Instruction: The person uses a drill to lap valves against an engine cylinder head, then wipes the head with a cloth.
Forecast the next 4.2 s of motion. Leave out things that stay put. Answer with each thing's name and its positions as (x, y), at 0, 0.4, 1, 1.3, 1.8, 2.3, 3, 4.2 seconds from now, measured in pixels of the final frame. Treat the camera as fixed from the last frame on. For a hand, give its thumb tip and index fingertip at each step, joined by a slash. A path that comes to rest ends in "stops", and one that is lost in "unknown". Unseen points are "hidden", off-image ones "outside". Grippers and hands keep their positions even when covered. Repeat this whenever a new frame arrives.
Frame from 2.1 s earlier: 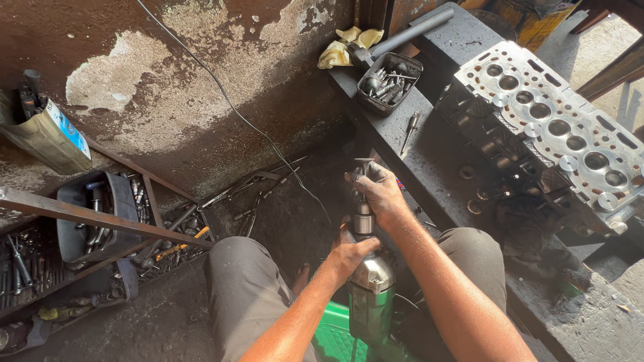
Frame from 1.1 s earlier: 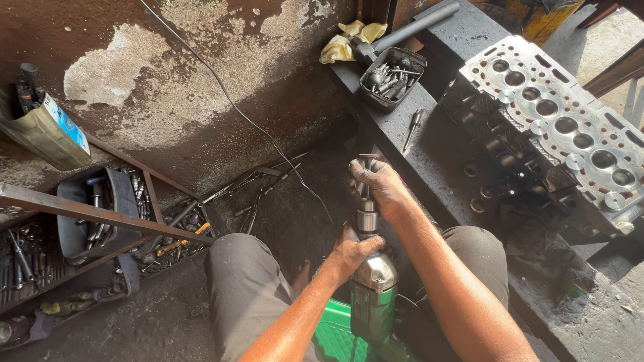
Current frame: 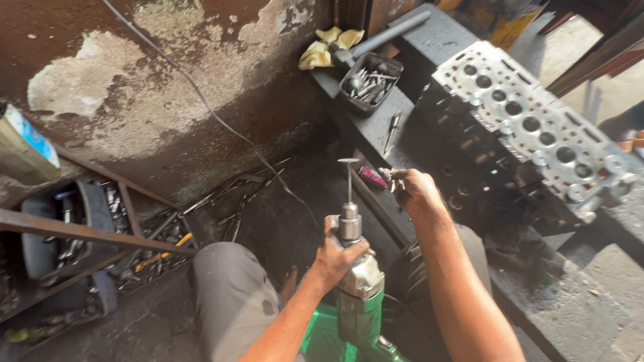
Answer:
flat metal scraper: (394, 179) (432, 165) (439, 152) (435, 163) stops
small dark piece of emery cloth: hidden hidden hidden hidden (367, 157) (351, 167) (347, 170) (347, 171)
right hand: (395, 168)/(393, 168) (417, 165)/(437, 161) (451, 157)/(454, 160) (462, 159)/(463, 165) (366, 159)/(361, 156) (340, 168)/(336, 165) stops

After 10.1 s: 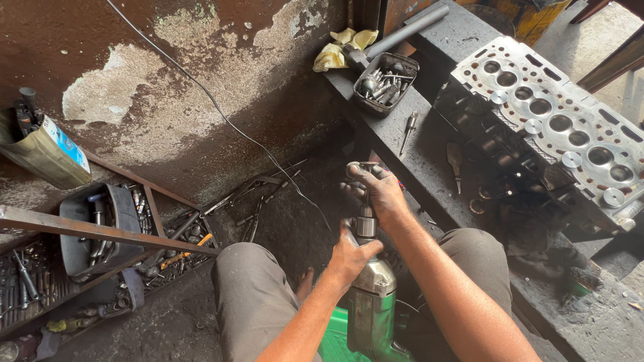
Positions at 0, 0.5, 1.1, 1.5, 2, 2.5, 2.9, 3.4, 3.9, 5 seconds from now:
green and silver electric drill: (372, 290) (375, 292) (373, 292) (378, 294) (377, 297) (374, 298) (372, 298) (373, 297) (364, 283) (341, 241)
steel engine valve: (367, 178) (368, 179) (368, 180) (371, 182) (371, 187) (368, 187) (366, 187) (366, 185) (339, 168) (272, 138)
small dark piece of emery cloth: (363, 171) (363, 172) (363, 173) (364, 170) (364, 170) (368, 169) (368, 170) (371, 170) (396, 172) (397, 261)
left hand: (380, 246)/(361, 224) (383, 247)/(369, 221) (381, 248)/(366, 224) (385, 250)/(363, 224) (384, 253)/(366, 228) (382, 253)/(356, 225) (379, 252)/(360, 230) (378, 251)/(363, 231) (362, 232)/(340, 211) (319, 202)/(323, 196)
right hand: (354, 168)/(354, 168) (350, 170)/(349, 171) (355, 170)/(353, 172) (355, 168)/(348, 169) (351, 175)/(352, 171) (359, 181)/(358, 177) (359, 183)/(362, 180) (364, 184)/(369, 172) (375, 187)/(377, 176) (401, 301)/(387, 256)

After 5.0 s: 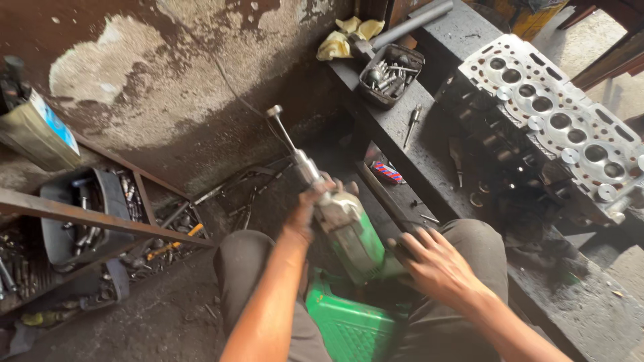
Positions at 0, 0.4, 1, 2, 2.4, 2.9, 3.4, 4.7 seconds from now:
green and silver electric drill: (347, 226) (387, 262) (386, 268) (386, 273) (387, 272) (384, 274) stops
steel engine valve: (281, 124) (357, 144) (367, 157) (368, 162) (367, 163) (370, 166) stops
small dark piece of emery cloth: (401, 244) (386, 141) (367, 144) (363, 156) (362, 158) (364, 161) stops
left hand: (327, 187)/(329, 182) (381, 217)/(384, 213) (387, 226)/(390, 228) (388, 232)/(391, 235) stops
right hand: (405, 282)/(392, 240) (391, 125)/(383, 131) (358, 154)/(360, 145) (353, 152)/(347, 155) (351, 154)/(347, 157) (355, 156)/(352, 159) stops

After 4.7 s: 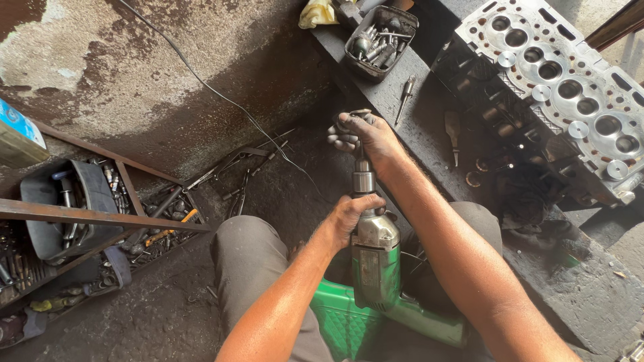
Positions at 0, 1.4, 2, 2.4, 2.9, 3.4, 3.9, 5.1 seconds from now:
steel engine valve: (361, 127) (362, 128) (356, 130) (359, 122) (357, 123) (349, 124) (343, 120) (359, 127)
small dark piece of emery cloth: (354, 122) (355, 123) (351, 119) (352, 114) (355, 112) (442, 111) (514, 145) (366, 111)
left hand: (381, 201)/(383, 205) (380, 202)/(382, 206) (376, 200)/(380, 205) (378, 196)/(383, 201) (375, 198)/(381, 201) (369, 199)/(368, 201) (367, 195)/(367, 199) (379, 207)/(384, 207)
right hand: (343, 115)/(341, 120) (344, 116)/(343, 122) (338, 115)/(338, 111) (342, 111)/(338, 112) (344, 117)/(341, 107) (425, 113)/(449, 103) (512, 156)/(521, 145) (360, 122)/(361, 115)

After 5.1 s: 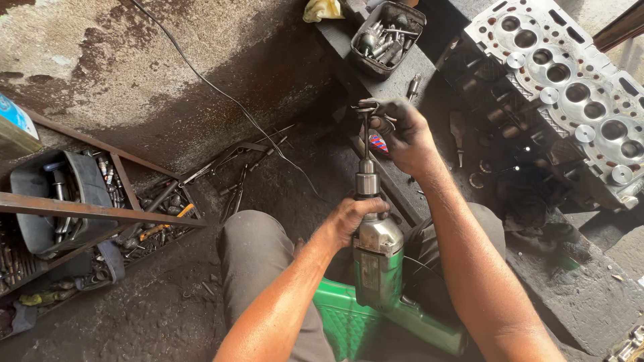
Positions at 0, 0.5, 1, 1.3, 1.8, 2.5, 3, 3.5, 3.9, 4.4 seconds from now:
small dark piece of emery cloth: (376, 111) (382, 115) (381, 117) (378, 117) (366, 132) (367, 138) (367, 138) (368, 138) (378, 124) (380, 117)
left hand: (383, 206)/(387, 207) (388, 209)/(389, 212) (388, 211)/(391, 213) stops
right hand: (370, 121)/(372, 113) (376, 121)/(377, 112) (374, 122)/(373, 113) (372, 121)/(373, 112) (376, 125)/(365, 123) (367, 127)/(360, 137) (367, 128)/(359, 134) (373, 122)/(364, 131) (379, 118)/(372, 112) (374, 122)/(368, 111)

